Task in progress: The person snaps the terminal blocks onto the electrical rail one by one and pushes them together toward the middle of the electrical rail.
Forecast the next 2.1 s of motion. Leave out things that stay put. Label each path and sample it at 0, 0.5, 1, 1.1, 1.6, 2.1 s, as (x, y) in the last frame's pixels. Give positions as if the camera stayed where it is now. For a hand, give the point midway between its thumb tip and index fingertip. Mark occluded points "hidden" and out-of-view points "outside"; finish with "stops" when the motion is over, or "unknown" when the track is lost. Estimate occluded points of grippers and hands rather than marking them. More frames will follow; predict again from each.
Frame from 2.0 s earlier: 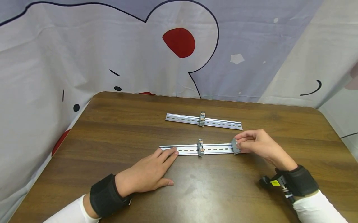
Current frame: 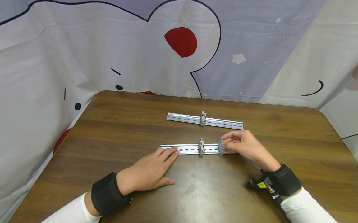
gray terminal block: (221, 147) (217, 147) (213, 147) (211, 147) (206, 147) hidden
right hand: (219, 143) (215, 143) (210, 143) (209, 143) (204, 143) unknown

